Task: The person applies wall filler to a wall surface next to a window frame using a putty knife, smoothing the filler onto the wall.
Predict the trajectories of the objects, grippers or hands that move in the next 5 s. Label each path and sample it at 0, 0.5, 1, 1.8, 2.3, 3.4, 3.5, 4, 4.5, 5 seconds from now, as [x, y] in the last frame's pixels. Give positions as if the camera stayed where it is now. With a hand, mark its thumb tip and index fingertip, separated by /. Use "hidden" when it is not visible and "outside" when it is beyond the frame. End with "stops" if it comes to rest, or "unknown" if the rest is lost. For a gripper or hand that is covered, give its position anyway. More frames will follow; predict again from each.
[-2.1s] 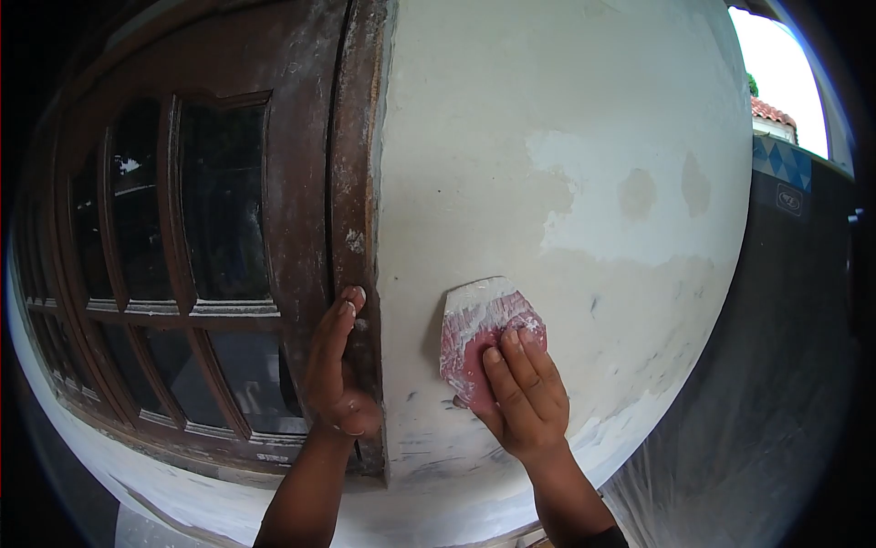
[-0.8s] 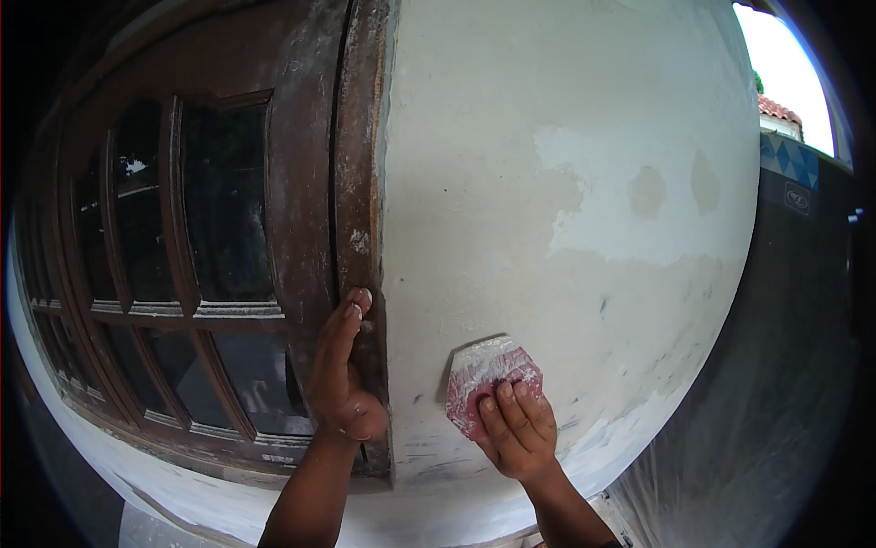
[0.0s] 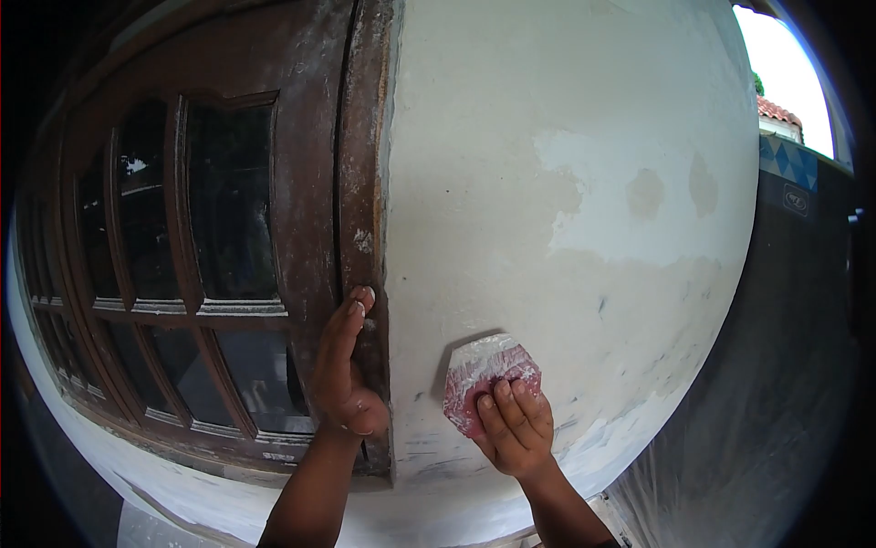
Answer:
red plastic putty scraper: [490, 382] [473, 358] [469, 346] [468, 378] [462, 348] [495, 421] [513, 429] [576, 486] [620, 538] outside
right hand: [473, 420]/[479, 395] [459, 401]/[463, 373] [459, 391]/[458, 364] [456, 415]/[455, 391] [454, 392]/[453, 366] [480, 455]/[488, 431] [492, 467]/[506, 440] [605, 492]/[584, 490] [628, 539]/[623, 539] [610, 547]/outside

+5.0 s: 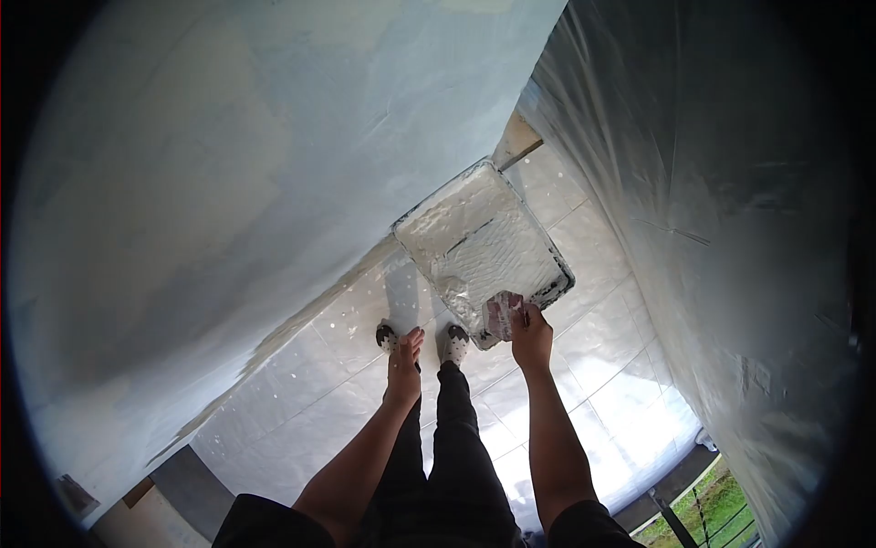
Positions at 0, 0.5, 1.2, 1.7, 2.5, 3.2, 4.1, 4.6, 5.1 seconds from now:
red plastic putty scraper: [505, 315] [482, 303] [473, 306] [482, 310] [545, 286] [528, 281] [526, 261] [489, 264] [476, 251]
left hand: [398, 336]/[416, 329] [405, 305]/[444, 313] unknown
right hand: [517, 313]/[520, 312] [492, 300]/[494, 300] [483, 301]/[485, 295] [495, 303]/[496, 299] [554, 284]/[557, 282] [537, 276]/[542, 275] [532, 259]/[534, 259] [497, 257]/[502, 257] [485, 241]/[488, 239]

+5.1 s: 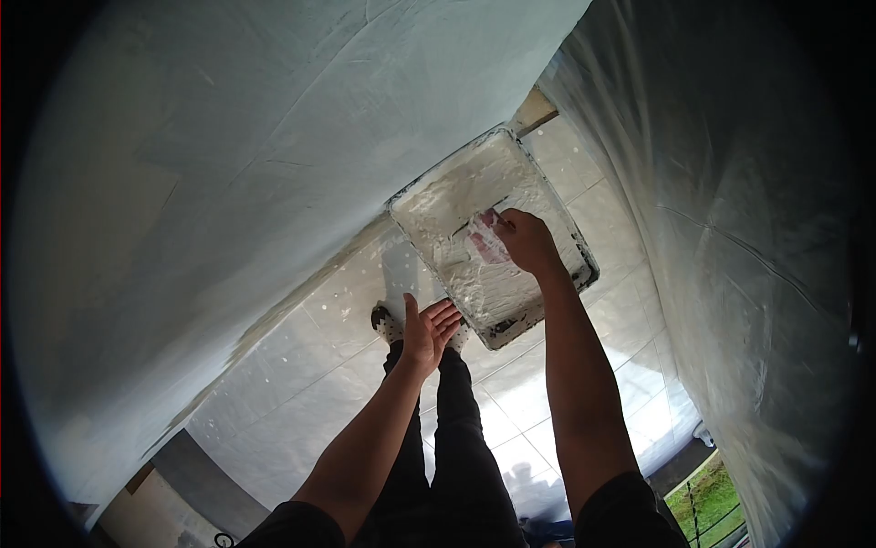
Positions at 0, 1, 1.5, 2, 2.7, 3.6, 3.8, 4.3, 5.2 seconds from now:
red plastic putty scraper: [489, 236] [507, 268] [491, 256] [457, 301] [510, 280] [472, 288] [467, 277] [468, 301] [494, 306]
right hand: [499, 224]/[503, 221] [507, 276]/[508, 268] [501, 255]/[503, 246] [473, 305]/[469, 289] [522, 282]/[521, 268] [482, 289]/[481, 276] [479, 279]/[477, 266] [486, 298]/[482, 285] [508, 304]/[504, 295]

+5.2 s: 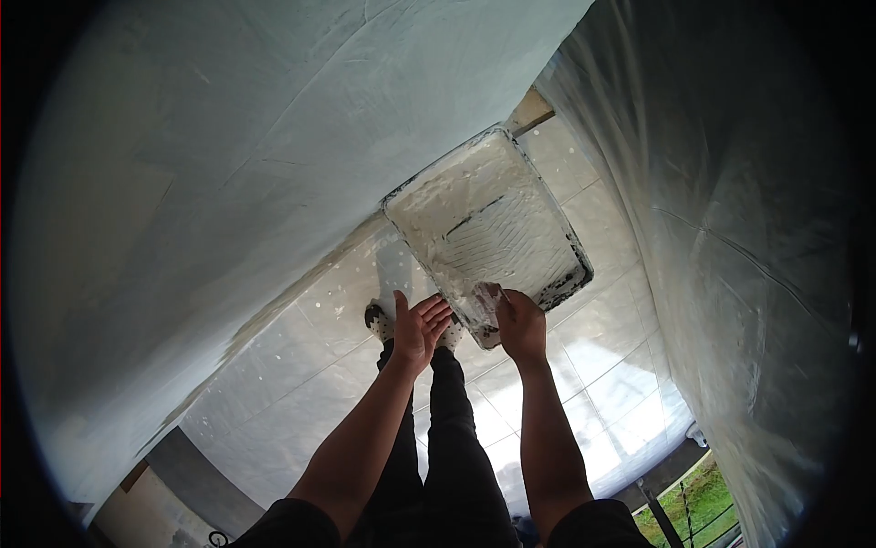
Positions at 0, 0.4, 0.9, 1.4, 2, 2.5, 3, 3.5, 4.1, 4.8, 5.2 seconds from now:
red plastic putty scraper: [487, 306] [481, 318] [486, 323] [486, 321] [501, 313] [498, 301] [502, 276] [459, 250] [452, 246] [451, 256] [455, 255]
right hand: [502, 303]/[498, 295] [505, 308]/[501, 301] [513, 315]/[510, 312] [510, 314]/[508, 311] [514, 313]/[514, 310] [517, 299]/[517, 299] [516, 278]/[513, 272] [474, 248]/[473, 246] [465, 244]/[470, 245] [462, 254]/[467, 259] [466, 248]/[472, 254]

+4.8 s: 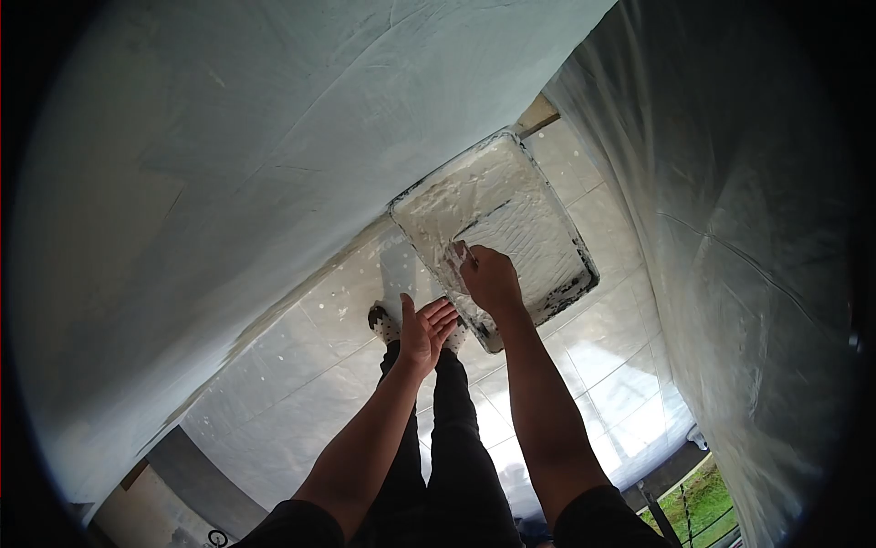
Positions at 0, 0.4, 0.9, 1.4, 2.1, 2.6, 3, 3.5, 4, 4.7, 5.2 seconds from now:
red plastic putty scraper: [458, 260] [462, 259] [452, 247] [487, 284] [456, 330] [466, 312] [465, 352] [483, 313] [437, 337] [499, 308] [484, 304]
right hand: [469, 258]/[474, 264] [474, 253]/[479, 258] [473, 250]/[469, 246] [504, 305]/[488, 292] [458, 355]/[457, 339] [463, 334]/[467, 328] [472, 367]/[472, 364] [502, 315]/[502, 305] [435, 364]/[427, 349] [511, 311]/[514, 298] [504, 297]/[504, 284]

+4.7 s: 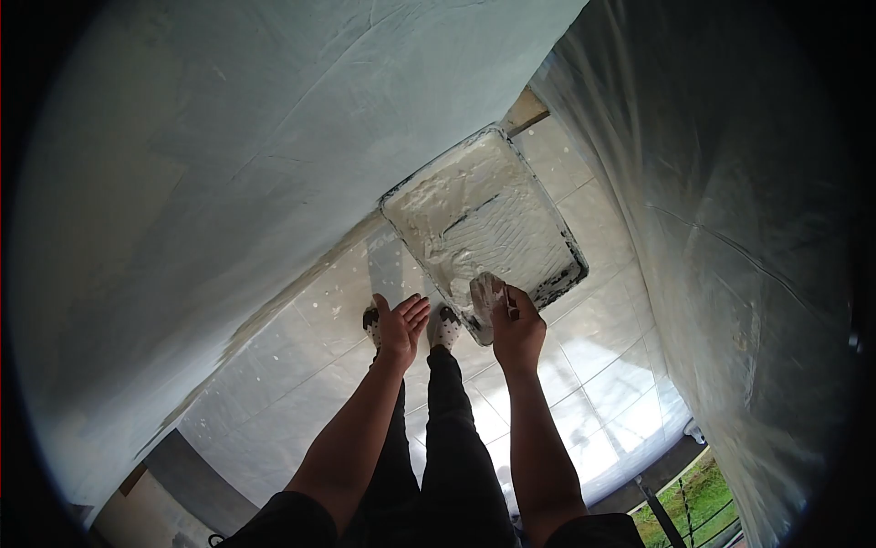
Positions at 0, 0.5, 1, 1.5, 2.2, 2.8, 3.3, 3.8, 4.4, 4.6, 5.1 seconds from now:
red plastic putty scraper: [489, 299] [474, 296] [463, 278] [461, 271] [395, 522] hidden hidden hidden hidden hidden hidden
left hand: [373, 296]/[419, 297] [386, 293]/[437, 295] [385, 297]/[438, 296] [384, 296]/[436, 295] [211, 447]/[294, 414] unknown
right hand: [500, 302]/[503, 289] [493, 288]/[494, 276] [476, 269]/[477, 262] [478, 264]/[474, 262] outside/[423, 498] unknown

